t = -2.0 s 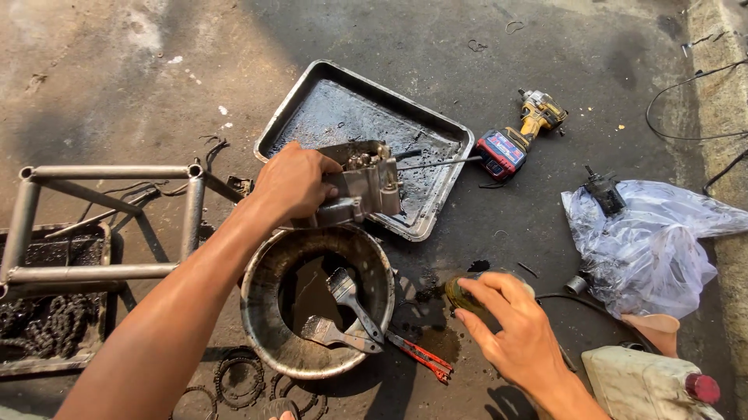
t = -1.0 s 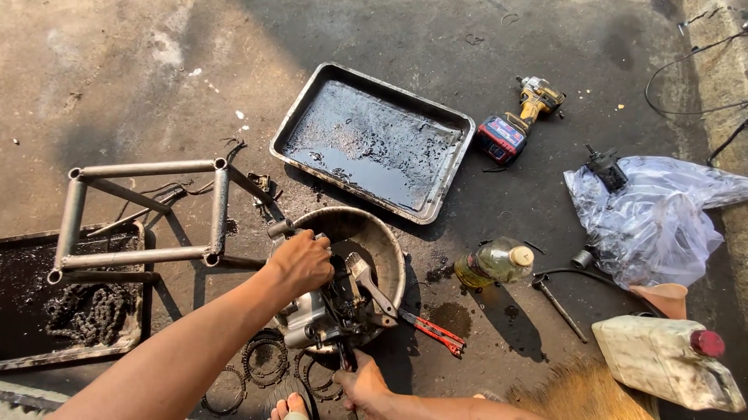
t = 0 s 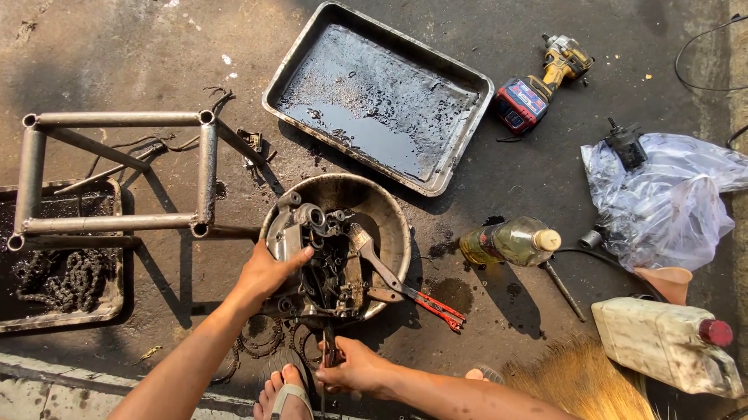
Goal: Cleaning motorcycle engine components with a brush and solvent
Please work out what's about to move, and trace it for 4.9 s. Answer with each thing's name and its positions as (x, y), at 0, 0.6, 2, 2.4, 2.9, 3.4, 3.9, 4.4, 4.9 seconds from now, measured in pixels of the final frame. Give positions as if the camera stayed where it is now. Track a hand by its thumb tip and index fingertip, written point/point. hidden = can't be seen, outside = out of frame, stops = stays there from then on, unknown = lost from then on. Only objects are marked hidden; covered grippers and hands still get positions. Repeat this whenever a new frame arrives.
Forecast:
metal engine crankcase half: (311, 264) (318, 251) (377, 201) (360, 223) (339, 226) (326, 229) (316, 215) (329, 189) (332, 191)
red utility knife: (436, 307) (431, 300) (434, 202) (416, 221) (419, 204) (405, 201) (405, 205) (394, 247) (393, 255)
left hand: (311, 256)/(270, 248) (317, 255)/(277, 219) (357, 265)/(315, 214) (340, 279)/(303, 232) (332, 266)/(272, 244) (325, 280)/(268, 245) (303, 234)/(277, 190) (323, 217)/(295, 172) (329, 217)/(300, 171)
right hand: (324, 377)/(325, 361) (442, 323)/(444, 300) (436, 206)/(417, 200) (405, 227)/(408, 233) (389, 225)/(406, 198) (371, 228)/(388, 199) (394, 233)/(399, 209) (402, 261)/(390, 233) (407, 259)/(394, 234)

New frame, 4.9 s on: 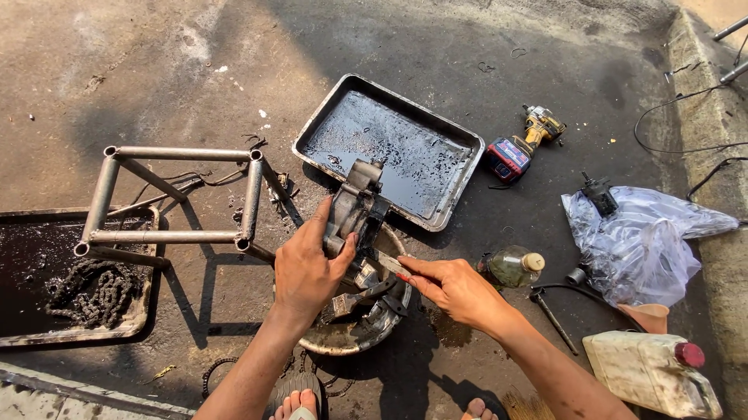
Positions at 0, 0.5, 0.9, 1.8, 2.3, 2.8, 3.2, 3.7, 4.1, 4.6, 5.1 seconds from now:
metal engine crankcase half: (355, 212) (360, 214) (362, 213) (370, 206) (371, 204) (373, 201) (359, 194) (366, 212) (369, 221) (366, 218) (352, 221)
red utility knife: (401, 272) (407, 267) (400, 283) (398, 279) (403, 272) (395, 277) (393, 265) (406, 271) (424, 229) (425, 243) hidden
left hand: (353, 233)/(330, 197) (356, 238)/(335, 199) (359, 241)/(339, 204) (362, 230)/(341, 205) (370, 229)/(346, 210) (384, 218)/(348, 209) (351, 194)/(332, 197) (334, 208)/(343, 208) (337, 221)/(345, 220) (332, 219)/(341, 219) (310, 218)/(319, 217)
right hand: (414, 271)/(403, 252) (418, 278)/(406, 260) (411, 290)/(398, 277) (411, 286)/(403, 272) (417, 286)/(408, 264) (408, 297)/(402, 271) (397, 284)/(391, 256) (417, 279)/(405, 263) (429, 254)/(419, 224) (435, 253)/(426, 232) (440, 265)/(440, 242)

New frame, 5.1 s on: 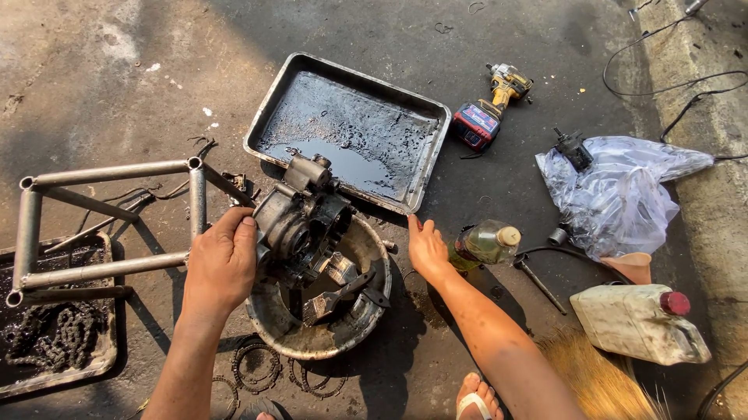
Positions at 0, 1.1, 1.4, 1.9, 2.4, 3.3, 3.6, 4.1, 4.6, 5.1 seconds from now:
metal engine crankcase half: (302, 219) (288, 222) (285, 222) (283, 217) (287, 215) (276, 208) (278, 208) (282, 204) (276, 208) (310, 212)
red utility knife: hidden (378, 259) (337, 258) (338, 243) (361, 231) (356, 194) stops
brown wooden-handled paintbrush: (335, 299) (335, 299) (335, 299) (335, 299) (335, 299) (335, 299) (304, 298) (299, 323) (306, 301) (329, 295)
left hand: (250, 226)/(265, 221) (265, 212)/(250, 186) (261, 211)/(250, 187) (261, 210)/(247, 189) (260, 205)/(244, 184) (256, 197)/(232, 177) (262, 193)/(238, 175) (264, 198)/(239, 171) (258, 254)/(230, 178) (265, 232)/(295, 187)
right hand: (415, 242)/(412, 218) (391, 275)/(376, 246) (354, 278)/(338, 250) (351, 263)/(336, 233) (373, 247)/(358, 226) (350, 293)/(338, 286) (310, 304)/(314, 295) (301, 320)/(296, 295) (328, 305)/(309, 290) (303, 277)/(302, 258)

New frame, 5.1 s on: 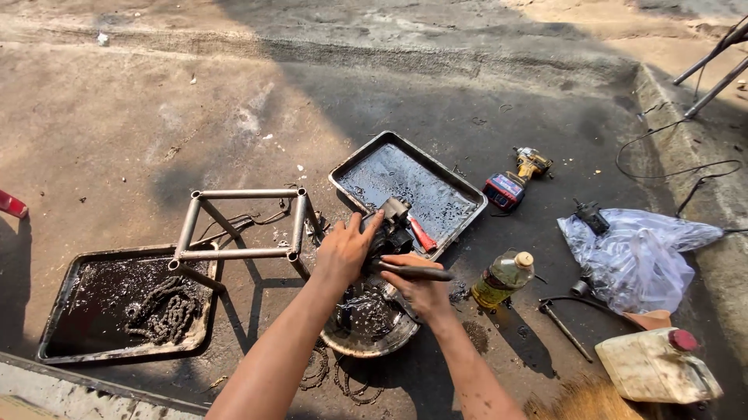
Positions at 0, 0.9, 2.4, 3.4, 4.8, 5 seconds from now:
metal engine crankcase half: (387, 230) (384, 229) (383, 230) (368, 223) (371, 217) (377, 232)
brown wooden-handled paintbrush: (407, 271) (403, 254) (367, 332) (406, 259) (404, 233) (408, 209)
left hand: (353, 242)/(379, 210) (353, 236)/(378, 203) (354, 238)/(378, 205) (346, 230)/(369, 201) (347, 232)/(359, 200) (348, 239)/(357, 205)
right hand: (379, 274)/(380, 260) (392, 262)/(384, 252) (358, 316)/(374, 304) (374, 254)/(380, 243) (378, 233)/(383, 223) (378, 224)/(381, 208)

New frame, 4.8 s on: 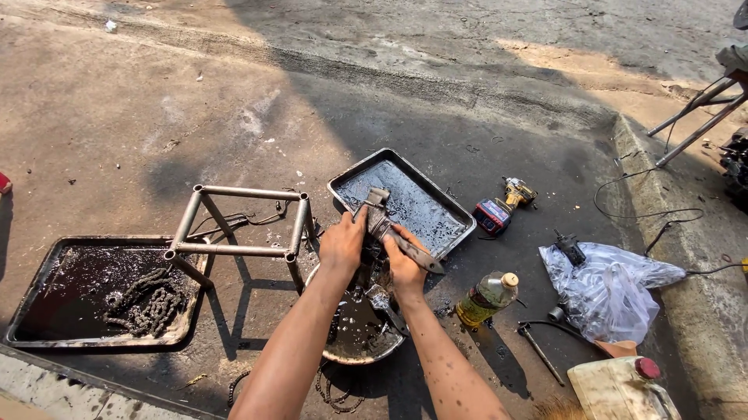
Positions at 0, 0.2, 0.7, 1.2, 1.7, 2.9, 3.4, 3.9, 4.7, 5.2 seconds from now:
metal engine crankcase half: (373, 228) (377, 243) (385, 249) (381, 252) (362, 233) (365, 236) (377, 241) (374, 237) (372, 232) (373, 227)
brown wooden-handled paintbrush: (404, 245) (410, 224) (416, 210) (411, 216) (377, 340) (410, 271) (408, 262) (387, 253) (416, 259) (415, 257)
left hand: (348, 239)/(364, 210) (348, 246)/(361, 215) (355, 257)/(356, 209) (352, 254)/(355, 208) (345, 251)/(356, 210) (349, 235)/(366, 227) (358, 244)/(371, 216) (356, 238)/(370, 212) (354, 231)/(367, 206) (353, 229)/(367, 204)
right hand: (382, 241)/(387, 233) (382, 234)/(386, 219) (392, 219)/(392, 206) (383, 230)/(381, 217) (376, 337)/(369, 326) (390, 266)/(393, 259) (387, 259)/(386, 252) (383, 267)/(380, 259) (392, 257)/(398, 252) (389, 255)/(394, 249)

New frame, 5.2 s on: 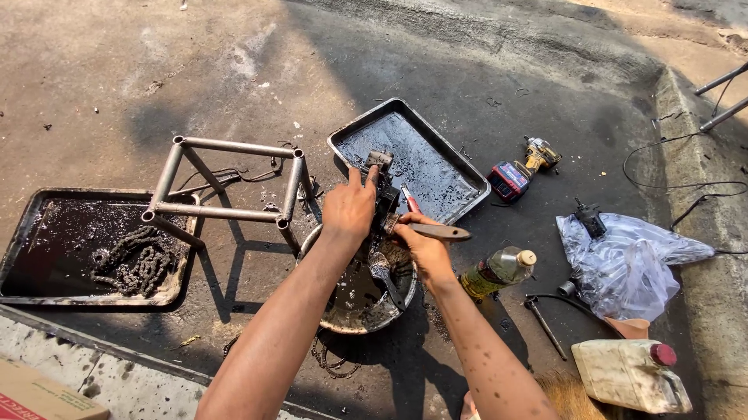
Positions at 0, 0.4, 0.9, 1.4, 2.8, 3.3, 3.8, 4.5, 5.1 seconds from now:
metal engine crankcase half: (379, 195) (382, 198) (387, 205) (388, 205) (388, 205) (391, 215) stops
brown wooden-handled paintbrush: (423, 230) (409, 243) (351, 320) (431, 260) (429, 226) (429, 212) (423, 209) (429, 189) (428, 188)
left hand: (356, 197)/(373, 169) (358, 198)/(376, 171) (347, 208)/(385, 176) (349, 209)/(386, 171) (356, 223)/(375, 176) (368, 232)/(380, 182) (372, 210)/(377, 186) (372, 211)/(378, 184) (366, 210)/(371, 178)
right hand: (395, 227)/(401, 221) (397, 229)/(394, 223) (351, 315)/(353, 302) (398, 267)/(397, 248) (402, 214)/(411, 207) (406, 204)/(410, 193) (404, 196)/(410, 186) (415, 188)/(420, 176) (413, 195)/(414, 184)

